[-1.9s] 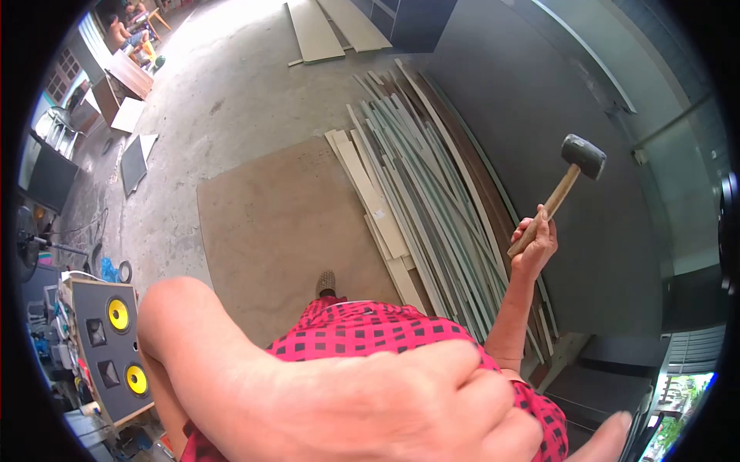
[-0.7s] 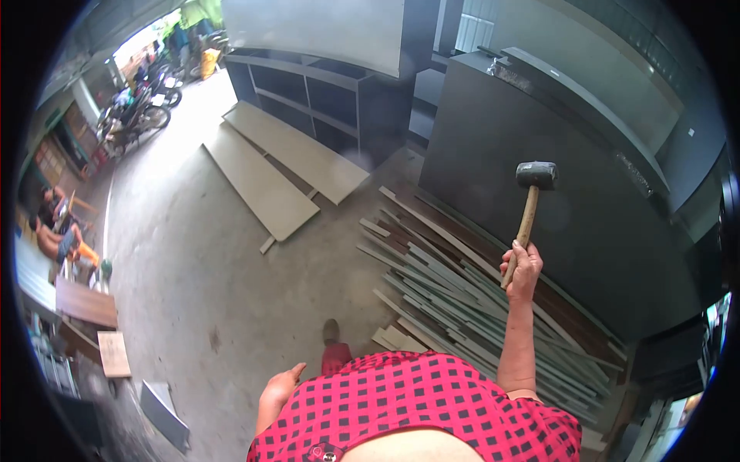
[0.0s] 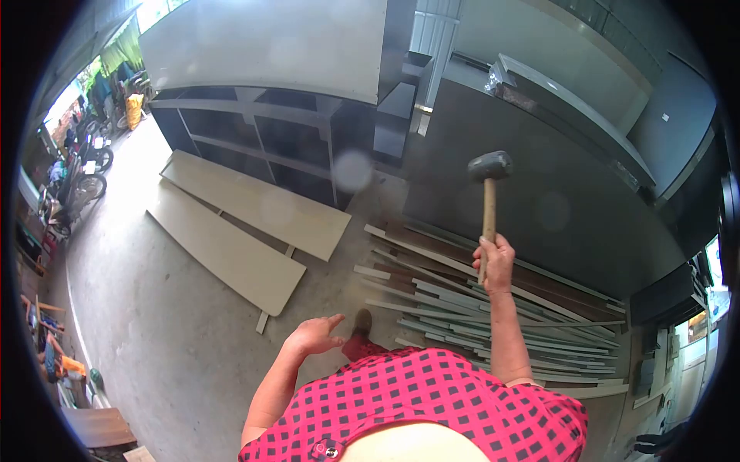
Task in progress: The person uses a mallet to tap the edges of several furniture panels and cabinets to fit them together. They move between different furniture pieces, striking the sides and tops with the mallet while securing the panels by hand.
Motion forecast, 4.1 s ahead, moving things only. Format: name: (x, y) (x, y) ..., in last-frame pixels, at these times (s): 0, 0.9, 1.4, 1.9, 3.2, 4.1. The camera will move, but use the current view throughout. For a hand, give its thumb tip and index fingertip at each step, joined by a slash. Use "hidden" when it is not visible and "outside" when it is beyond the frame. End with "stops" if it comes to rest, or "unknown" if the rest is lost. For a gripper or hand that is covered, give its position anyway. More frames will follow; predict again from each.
black rubber mallet with wooden handle: (490, 198) (458, 81) (440, 64) (448, 64) (473, 62) (458, 58)
left hand: (342, 340)/(338, 313) (333, 202)/(337, 192) (333, 114)/(334, 97) (338, 116)/(335, 100) stops
right hand: (483, 238)/(480, 237) (459, 97)/(460, 100) (441, 73)/(442, 77) (450, 74)/(451, 77) (470, 68)/(472, 73) (456, 62)/(458, 67)

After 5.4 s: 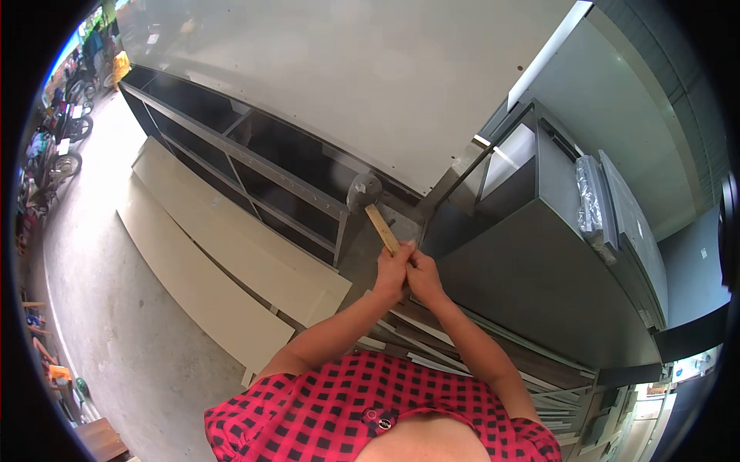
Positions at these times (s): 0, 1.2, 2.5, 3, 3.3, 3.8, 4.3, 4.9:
black rubber mallet with wooden handle: (377, 219) (433, 193) (599, 31) (592, 19) (593, 3) outside outside outside
left hand: (411, 244)/(409, 242) (473, 220)/(471, 218) (628, 81)/(613, 93) (620, 69)/(603, 78) (622, 55)/(603, 64) (594, 8)/(580, 23) outside outside
right hand: (405, 257)/(399, 246) (465, 247)/(468, 228) (599, 112)/(613, 85) (594, 94)/(602, 74) (597, 81)/(602, 59) (570, 32)/(572, 14) outside outside

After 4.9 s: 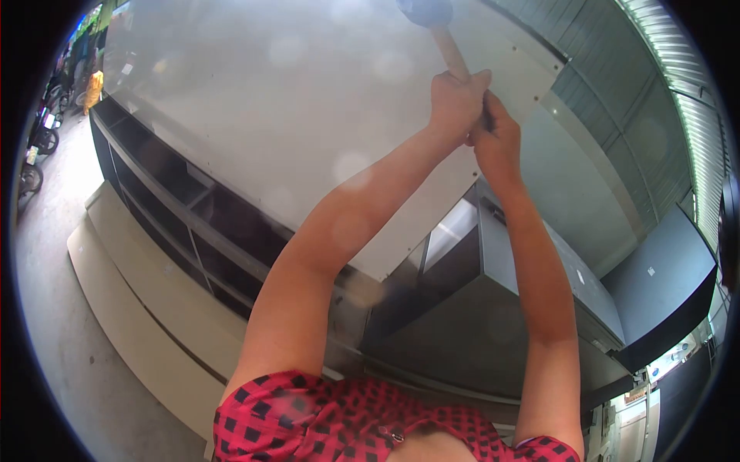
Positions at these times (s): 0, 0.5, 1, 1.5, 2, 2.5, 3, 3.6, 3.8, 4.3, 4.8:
black rubber mallet with wooden handle: (446, 46) (421, 253) (424, 274) (400, 293) (391, 280) (364, 93) (428, 13) outside outside outside (295, 173)
left hand: (485, 78)/(480, 95) (462, 258)/(464, 261) (458, 275)/(461, 279) (434, 289)/(438, 292) (426, 280)/(428, 282) (421, 114)/(413, 111) (464, 44)/(457, 52) (428, 16)/(429, 27) outside/(387, 2) outside/(380, 5) (352, 201)/(351, 200)
right hand: (468, 119)/(472, 94) (464, 289)/(464, 266) (462, 301)/(460, 284) (441, 311)/(438, 298) (433, 305)/(430, 289) (425, 160)/(421, 131) (449, 82)/(449, 59) (423, 56)/(427, 34) (387, 31)/(388, 5) (368, 27)/(371, 7) (357, 249)/(352, 209)

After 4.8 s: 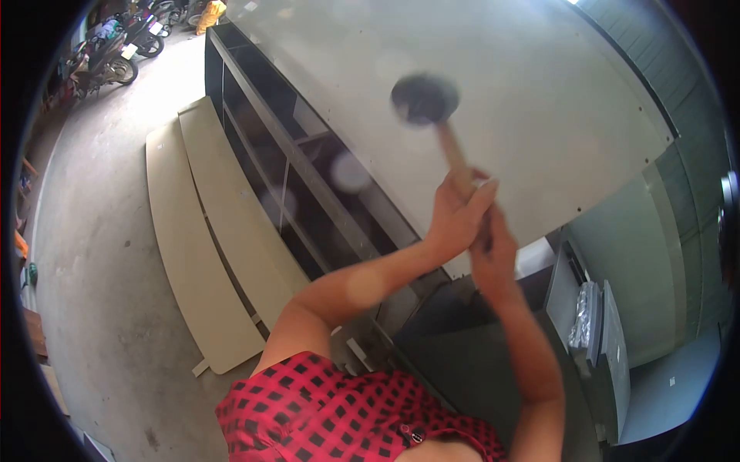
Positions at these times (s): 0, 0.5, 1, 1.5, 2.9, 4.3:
black rubber mallet with wooden handle: (446, 141) (399, 309) (408, 292) (406, 293) (571, 347) (618, 368)
left hand: (490, 184)/(485, 185) (422, 336)/(416, 335) (419, 317)/(415, 316) (415, 320)/(409, 319) (547, 456)/(588, 457) (452, 394)/(479, 369)
right hand: (474, 230)/(486, 192) (409, 361)/(415, 340) (408, 334)/(408, 321) (411, 338)/(411, 324) (563, 366)/(560, 361) (609, 383)/(606, 381)

